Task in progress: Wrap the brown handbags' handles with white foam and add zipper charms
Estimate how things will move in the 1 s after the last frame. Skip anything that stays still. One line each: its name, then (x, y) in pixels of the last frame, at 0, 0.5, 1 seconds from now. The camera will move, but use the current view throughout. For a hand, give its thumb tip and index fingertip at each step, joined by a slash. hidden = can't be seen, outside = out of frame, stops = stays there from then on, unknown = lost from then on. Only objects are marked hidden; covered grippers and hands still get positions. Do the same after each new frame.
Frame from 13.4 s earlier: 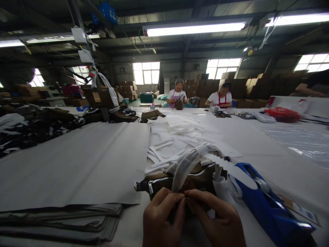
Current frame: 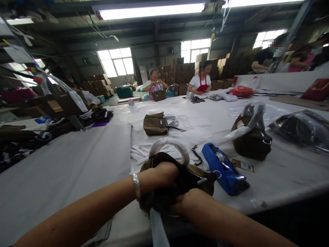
brown handbag with wrapped handles: (175, 185) (170, 186) (166, 187)
left hand: (179, 182)/(181, 179) (118, 143)/(118, 145) (130, 154)/(131, 158)

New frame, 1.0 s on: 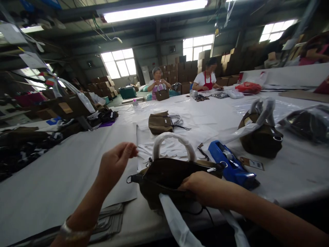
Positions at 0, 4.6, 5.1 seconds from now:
brown handbag with wrapped handles: (175, 184) (180, 184) (180, 189)
left hand: (139, 152)/(141, 155) (152, 184)/(158, 180) (169, 170)/(167, 170)

